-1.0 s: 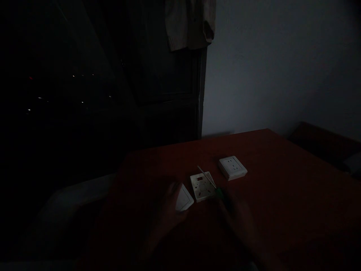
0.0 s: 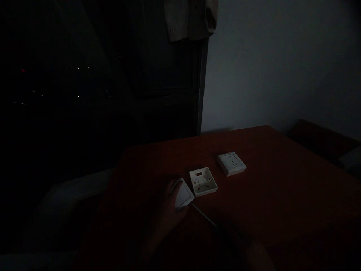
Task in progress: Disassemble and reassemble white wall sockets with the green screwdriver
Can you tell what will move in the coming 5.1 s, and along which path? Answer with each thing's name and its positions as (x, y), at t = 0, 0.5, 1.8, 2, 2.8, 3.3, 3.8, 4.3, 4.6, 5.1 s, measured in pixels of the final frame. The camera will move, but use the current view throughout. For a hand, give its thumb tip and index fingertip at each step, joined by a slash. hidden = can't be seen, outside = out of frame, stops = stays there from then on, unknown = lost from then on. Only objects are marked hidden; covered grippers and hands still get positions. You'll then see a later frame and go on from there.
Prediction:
green-handled screwdriver: (219, 229) (216, 228) (215, 225) (215, 224) (213, 212) (225, 208) (223, 211) (225, 217) (225, 211) (223, 202)
white square switch frame: (183, 193) (183, 193) (183, 193) (183, 193) (175, 181) (177, 166) stops
dark switch base plate: (183, 196) (183, 195) (183, 197) (183, 196) (180, 199) (180, 199) (181, 197) (184, 208) (186, 210) (185, 211)
white switch rocker cover: (186, 192) (185, 192) (184, 192) (184, 193) (183, 195) (183, 195) (184, 192) (189, 206) stops
white switch rocker cover: (180, 197) (179, 197) (179, 198) (180, 198) (177, 200) (177, 200) (179, 200) (181, 208) (183, 210) (182, 211)
left hand: (182, 205)/(183, 182) (181, 204)/(182, 182) (183, 205)/(183, 182) (182, 205)/(183, 182) (178, 190)/(176, 169) (175, 176)/(181, 158) (182, 188)/(181, 174) (185, 217)/(186, 193) (190, 222)/(189, 194) (191, 222)/(189, 195)
right hand: (225, 241)/(214, 218) (222, 242)/(213, 219) (226, 248)/(212, 220) (222, 234)/(211, 215) (215, 219)/(206, 205) (226, 212)/(220, 201) (225, 216)/(220, 206) (232, 226)/(221, 216) (237, 217)/(226, 219) (228, 203)/(224, 206)

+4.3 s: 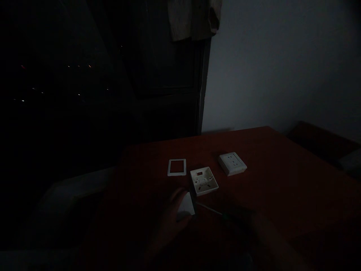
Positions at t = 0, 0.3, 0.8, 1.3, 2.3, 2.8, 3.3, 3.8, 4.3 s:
green-handled screwdriver: (225, 216) (225, 210) (223, 200) (224, 206) (222, 211) (215, 208) (216, 214) (216, 223) (216, 219)
white switch rocker cover: (190, 204) (192, 206) (191, 206) (190, 205) (181, 167) stops
left hand: (186, 216)/(187, 192) (190, 220)/(190, 193) (191, 220)/(190, 194) (189, 216)/(189, 192) (179, 202)/(178, 183) (181, 220)/(181, 195) stops
right hand: (233, 225)/(221, 215) (237, 216)/(226, 217) (229, 202)/(225, 205) (228, 210)/(219, 208) (228, 215)/(219, 215) (223, 213)/(216, 218) (222, 214)/(214, 217) (224, 234)/(214, 231) (223, 231)/(212, 229)

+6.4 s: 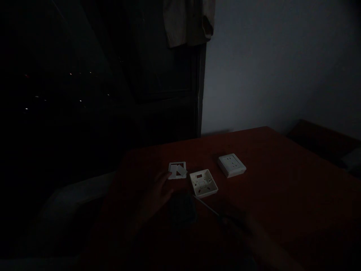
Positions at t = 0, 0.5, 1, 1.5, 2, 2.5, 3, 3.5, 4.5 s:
green-handled screwdriver: (222, 218) (224, 198) (225, 186) (215, 178) (216, 181) (215, 182) (213, 183) stops
white socket back box: (204, 184) (204, 184) (204, 184) (203, 184) (202, 186) (202, 188) (202, 192) stops
dark switch base plate: (182, 210) (184, 211) (185, 210) (182, 208) (183, 201) (184, 193) (200, 188) stops
left hand: (171, 188)/(172, 174) (185, 232)/(180, 195) (185, 233)/(179, 193) (182, 223)/(177, 194) (183, 214)/(178, 187) (186, 206)/(182, 181) (202, 205)/(196, 178) (200, 200)/(195, 176) (200, 199)/(195, 176)
right hand: (224, 219)/(218, 220) (225, 202)/(222, 197) (225, 190)/(222, 186) (215, 183)/(212, 177) (216, 186)/(212, 182) (214, 186)/(211, 186) (212, 188)/(210, 191) stops

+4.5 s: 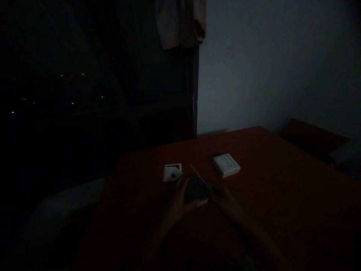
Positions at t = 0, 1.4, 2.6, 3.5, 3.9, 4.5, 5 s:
green-handled screwdriver: (208, 186) (208, 186) (210, 186) (210, 186) (209, 186) (211, 185) (224, 166)
white socket back box: (197, 195) (195, 199) (194, 199) (196, 202) (196, 202) (197, 202) (195, 199)
left hand: (195, 201)/(190, 178) (187, 198)/(185, 179) (155, 203)/(161, 203) (196, 186)/(199, 186) (199, 187)/(202, 188) (197, 189)/(199, 187) (191, 206)/(188, 184)
right hand: (206, 191)/(204, 194) (207, 191)/(204, 194) (208, 192)/(207, 196) (208, 191)/(208, 196) (207, 192)/(206, 194) (208, 190)/(207, 195) (233, 170)/(226, 158)

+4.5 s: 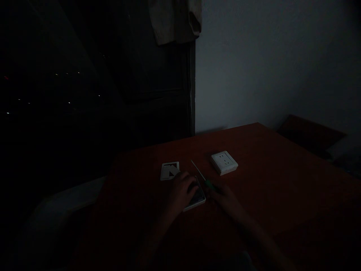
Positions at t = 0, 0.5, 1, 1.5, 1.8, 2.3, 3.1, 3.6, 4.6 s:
green-handled screwdriver: (209, 183) (221, 164) (214, 170) (212, 171) (210, 172) (204, 168) stops
left hand: (195, 188)/(197, 185) (189, 205)/(186, 182) stops
right hand: (206, 189)/(206, 193) (230, 168)/(223, 156) (215, 161)/(215, 154) (213, 162)/(213, 155) (209, 165)/(211, 159) (205, 167)/(198, 152) (201, 164)/(198, 150) (201, 163)/(197, 146) (200, 163)/(197, 146)

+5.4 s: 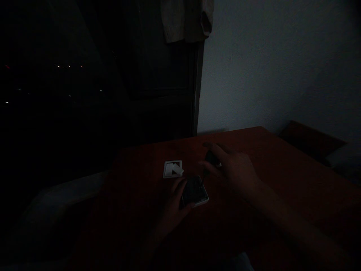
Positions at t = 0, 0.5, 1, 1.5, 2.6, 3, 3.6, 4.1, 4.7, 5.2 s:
right hand: (206, 161)/(203, 144) (208, 162)/(201, 143) (207, 161)/(200, 144) (204, 162)/(199, 148) (207, 162)/(198, 144) (204, 162)/(199, 145) (206, 165)/(196, 148) (206, 166)/(198, 150) (206, 166)/(200, 150) (206, 164)/(200, 147)

